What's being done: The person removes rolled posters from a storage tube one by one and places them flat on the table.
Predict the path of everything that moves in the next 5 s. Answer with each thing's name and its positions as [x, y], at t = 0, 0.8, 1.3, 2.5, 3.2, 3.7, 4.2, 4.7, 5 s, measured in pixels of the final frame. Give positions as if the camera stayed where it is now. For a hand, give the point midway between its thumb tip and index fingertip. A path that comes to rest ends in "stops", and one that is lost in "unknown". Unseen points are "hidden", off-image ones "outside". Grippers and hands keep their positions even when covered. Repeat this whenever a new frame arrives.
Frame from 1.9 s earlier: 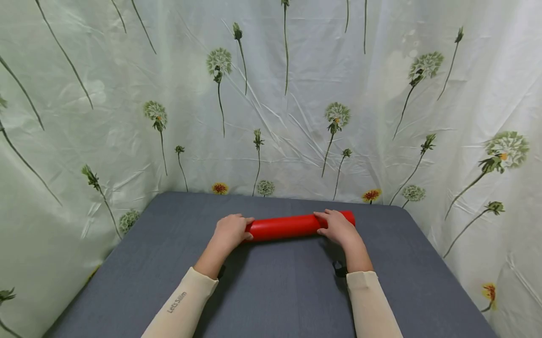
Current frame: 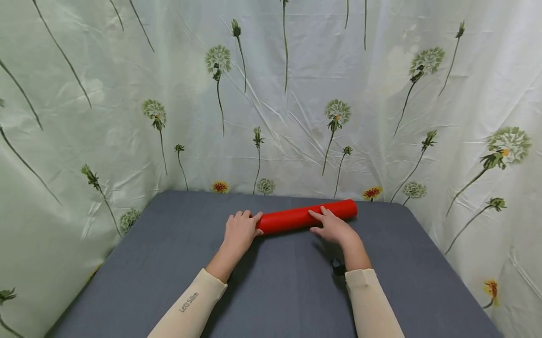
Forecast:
red storage tube: [300, 218] [295, 216] [295, 217] [296, 216] [297, 216] [300, 217] [302, 218] [308, 218] [311, 219]
right hand: [308, 222] [306, 211] [288, 208] [264, 223] [261, 226] [263, 225] [265, 225] [270, 224] [274, 224]

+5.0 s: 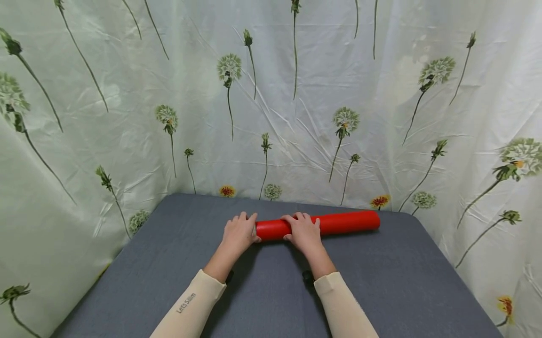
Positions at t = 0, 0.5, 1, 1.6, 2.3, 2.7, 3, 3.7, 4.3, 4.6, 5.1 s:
red storage tube: [318, 225] [320, 225] [320, 225] [322, 226] [328, 226] [331, 225] [333, 226] [336, 226] [339, 226] stops
right hand: [280, 229] [282, 228] [282, 229] [285, 229] [290, 229] [293, 228] [296, 228] unknown

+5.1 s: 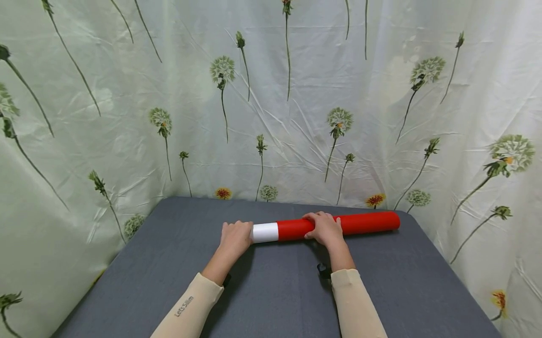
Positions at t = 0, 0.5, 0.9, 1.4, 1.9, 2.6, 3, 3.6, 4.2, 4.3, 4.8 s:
red storage tube: [339, 225] [340, 225] [341, 226] [341, 225] [342, 225] hidden hidden [347, 225] [349, 226] stops

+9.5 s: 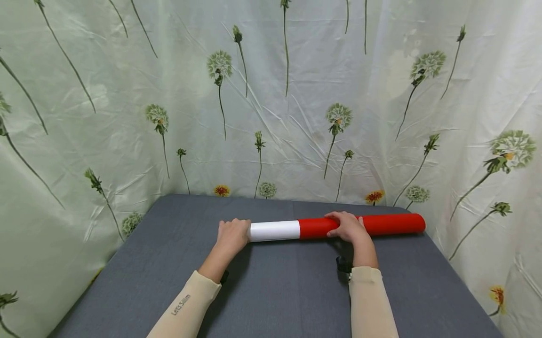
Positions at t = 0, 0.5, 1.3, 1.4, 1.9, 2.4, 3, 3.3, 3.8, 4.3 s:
red storage tube: [361, 226] [364, 227] [365, 227] [365, 227] [366, 228] [368, 228] [371, 230] [373, 230] stops
left hand: [247, 235] [246, 235] [245, 235] [245, 235] [244, 237] [241, 235] [238, 234] [236, 233] [233, 232] [229, 231]

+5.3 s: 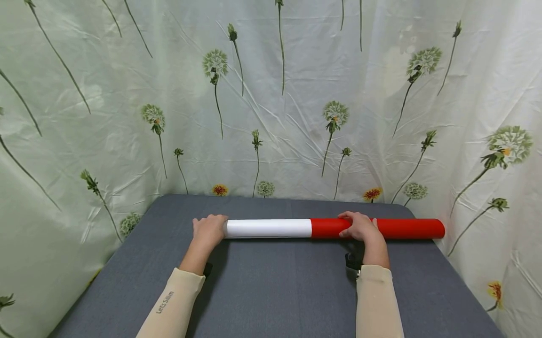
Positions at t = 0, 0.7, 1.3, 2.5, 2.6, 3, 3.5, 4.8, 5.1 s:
white rolled poster: [260, 228] [257, 228] [256, 228] [252, 227] [252, 227] [250, 227] [249, 227] stops
left hand: [222, 230] [218, 228] [215, 226] [207, 224] [206, 224] [204, 223] [202, 224] [194, 223] [193, 223]

